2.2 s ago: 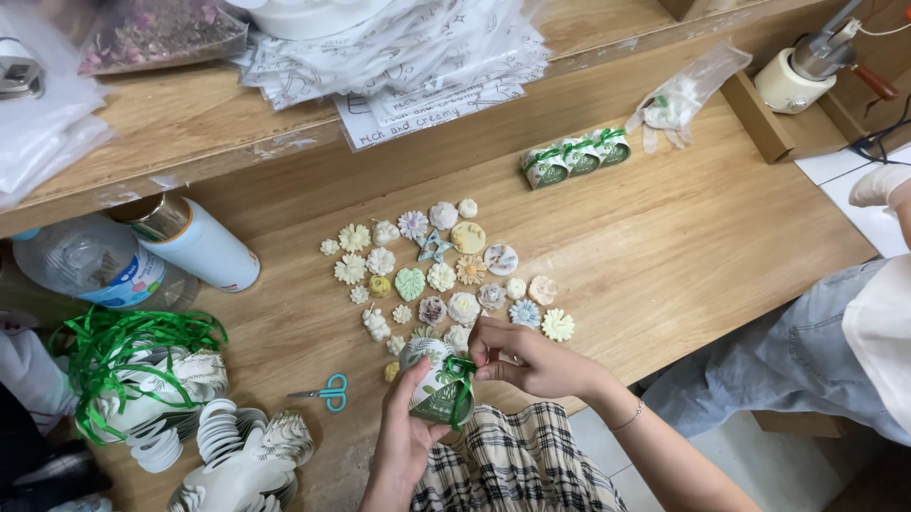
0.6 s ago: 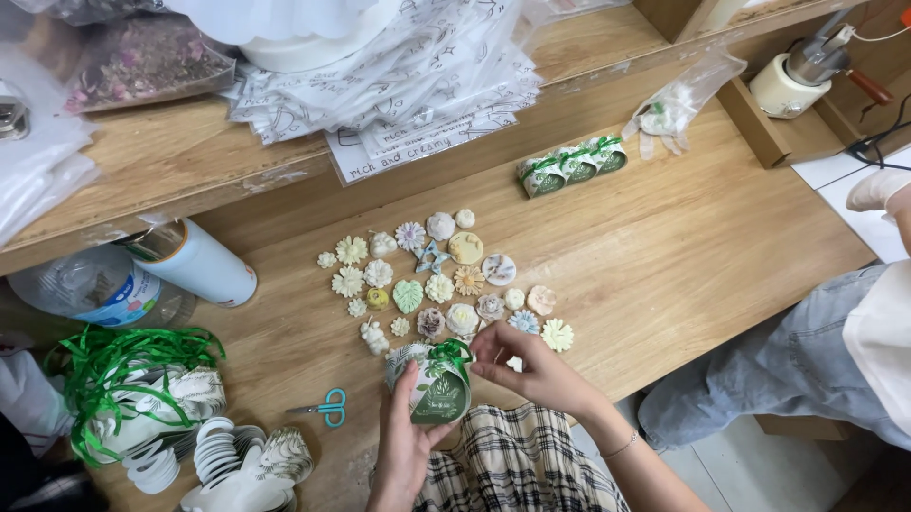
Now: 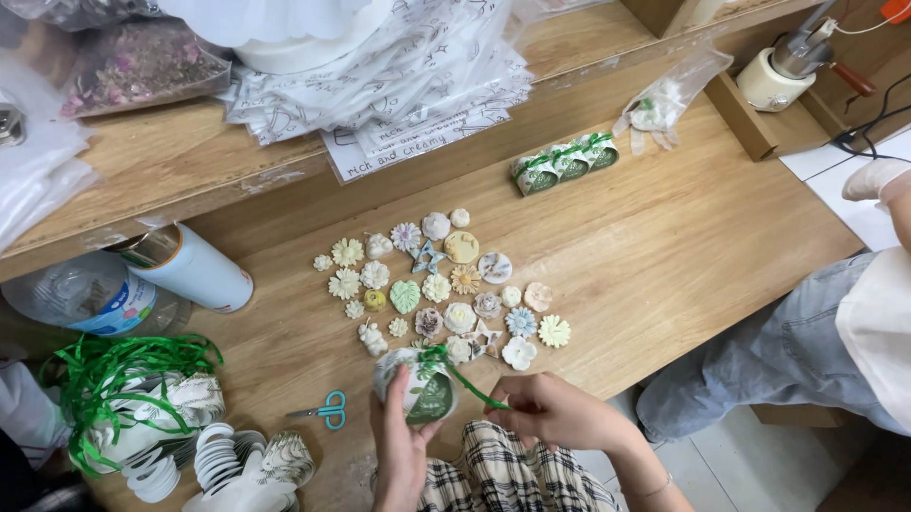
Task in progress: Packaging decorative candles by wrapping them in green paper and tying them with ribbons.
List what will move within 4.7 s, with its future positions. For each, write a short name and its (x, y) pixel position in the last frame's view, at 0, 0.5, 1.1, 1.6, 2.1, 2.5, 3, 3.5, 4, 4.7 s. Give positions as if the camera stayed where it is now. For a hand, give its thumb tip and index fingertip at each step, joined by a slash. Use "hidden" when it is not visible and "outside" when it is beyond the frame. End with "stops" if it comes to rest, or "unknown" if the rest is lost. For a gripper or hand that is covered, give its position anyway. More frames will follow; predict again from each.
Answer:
green and white paper gift box: (420, 388) (452, 408) (484, 390) (524, 374) (505, 365) (495, 367) (439, 371) (470, 393) (493, 409) (524, 408)
green satin ribbon: (446, 367) (467, 375) (503, 353) (542, 340) (530, 322) (524, 333) (441, 338) (490, 360) (526, 382) (564, 380)
left hand: (402, 376)/(410, 369) (420, 378)/(458, 384) (460, 359)/(492, 372) (501, 348)/(522, 356) (473, 351)/(478, 354) (472, 348)/(475, 351) (403, 360)/(432, 358) (441, 370)/(467, 374) (475, 377)/(505, 393) (509, 372)/(535, 387)
right hand: (492, 420)/(491, 415) (489, 372)/(481, 361) (529, 368)/(511, 352) (568, 348)/(577, 351) (567, 375)/(561, 371) (556, 351)/(554, 352) (557, 428)/(531, 425) (505, 355)/(506, 352) (540, 365)/(526, 349) (571, 365)/(571, 369)

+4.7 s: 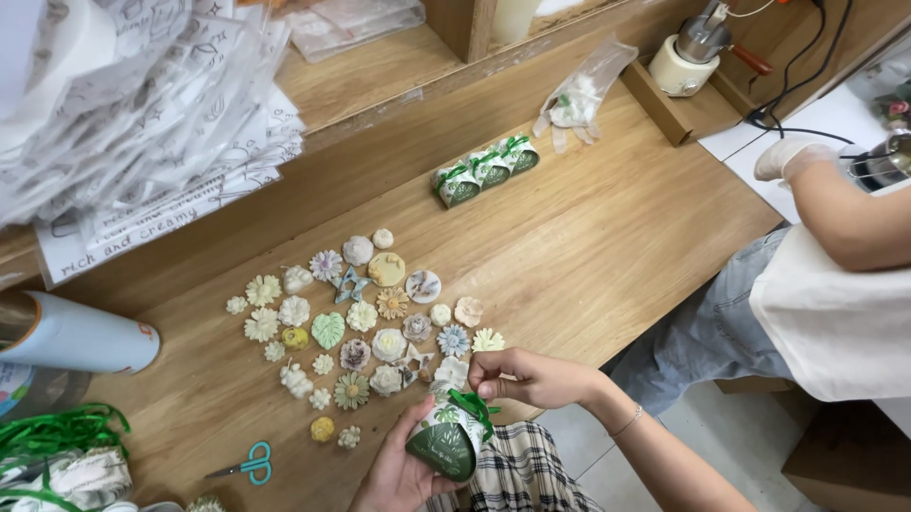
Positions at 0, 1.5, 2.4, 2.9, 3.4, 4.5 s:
green and white paper gift box: (446, 438) (401, 416) (329, 475) (300, 485) (267, 498) outside
green satin ribbon: (473, 408) (433, 375) (326, 442) (358, 378) (454, 259) outside
left hand: (425, 402)/(460, 412) (365, 397)/(397, 396) (284, 451)/(341, 453) (254, 470)/(317, 459) (216, 498)/(277, 480) outside
right hand: (478, 391)/(481, 395) (472, 361)/(482, 347) (330, 441)/(324, 429) (382, 325)/(373, 339) (480, 239)/(470, 243) outside

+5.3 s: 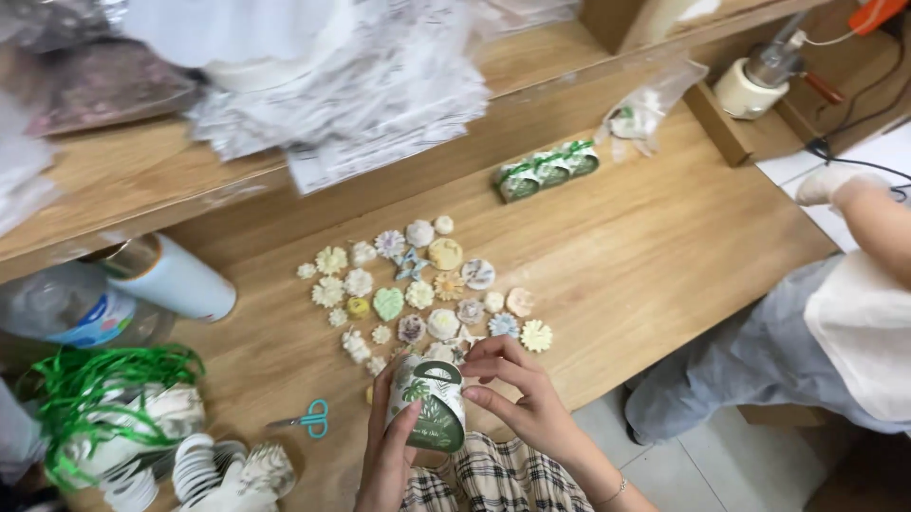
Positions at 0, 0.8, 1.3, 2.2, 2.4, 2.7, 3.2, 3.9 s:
green and white paper gift box: (428, 404) (513, 369) (512, 362) (469, 383) (474, 387) (446, 375) (428, 366) (421, 353)
candle in printed white paper wrapper: hidden hidden hidden hidden hidden (455, 376) (453, 362) (451, 350)
left hand: (419, 405)/(398, 356) (503, 356)/(503, 349) (556, 375)/(495, 325) unknown
right hand: (467, 396)/(462, 373) (544, 349)/(546, 332) (533, 355)/(533, 337) (478, 374)/(485, 345) (469, 395)/(468, 366) (491, 387)/(480, 361) (455, 368)/(477, 324) (483, 343)/(479, 328)

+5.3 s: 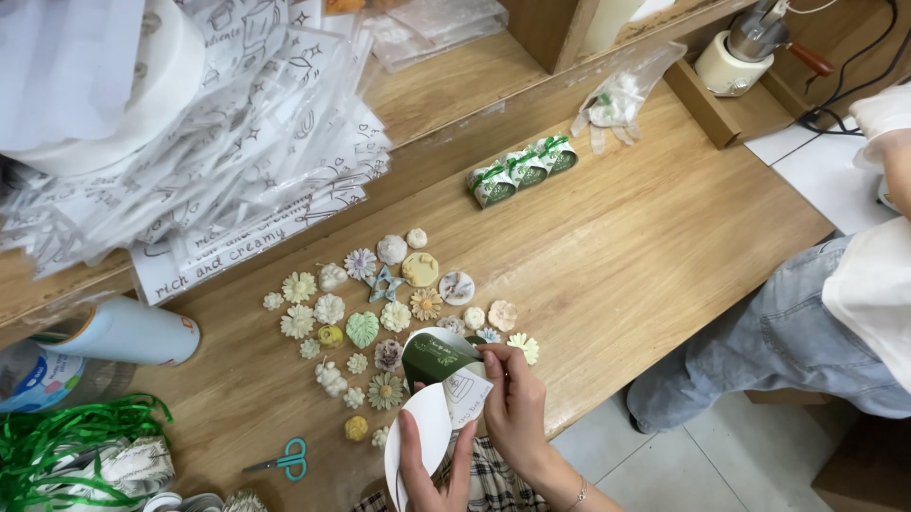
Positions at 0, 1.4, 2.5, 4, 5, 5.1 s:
green and white paper gift box: (433, 402) (418, 448) outside outside stops
candle in printed white paper wrapper: (465, 394) (460, 426) (452, 412) (481, 444) (553, 419) (556, 417)
left hand: (470, 429)/(401, 409) (420, 473)/(378, 428) outside (421, 464)/(406, 413) (556, 408)/(543, 386) (566, 412)/(547, 384)
right hand: (489, 357)/(484, 353) (452, 458)/(438, 406) (448, 431)/(439, 406) (468, 461)/(477, 418) (564, 400)/(559, 373) (562, 392)/(558, 372)

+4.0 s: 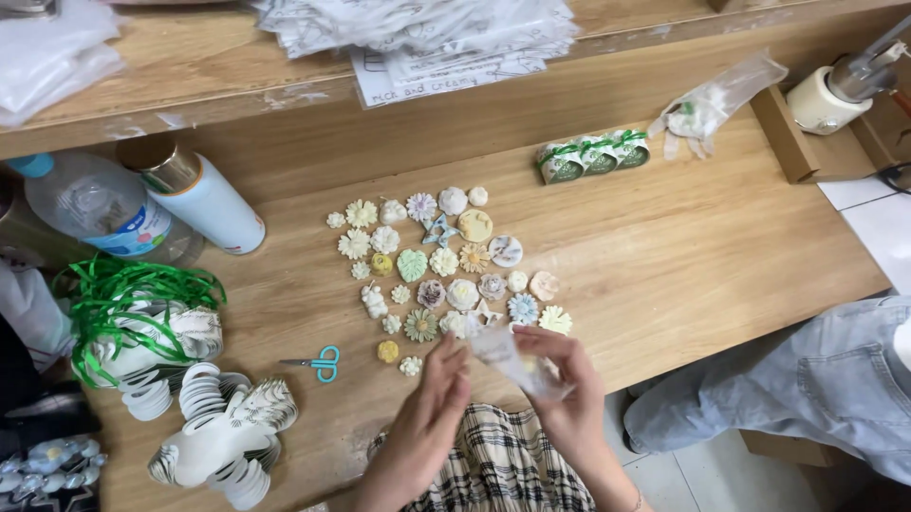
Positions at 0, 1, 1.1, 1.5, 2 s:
candle in printed white paper wrapper: (518, 364) (584, 364) (586, 364) (586, 373) (578, 341)
left hand: (458, 370)/(444, 334) (588, 356)/(578, 336) (595, 363)/(581, 337) (590, 367)/(572, 338) (595, 344)/(568, 311)
right hand: (501, 379)/(519, 339) (599, 348)/(600, 321) (597, 343)/(598, 323) (594, 301)/(592, 296) (583, 320)/(583, 307)

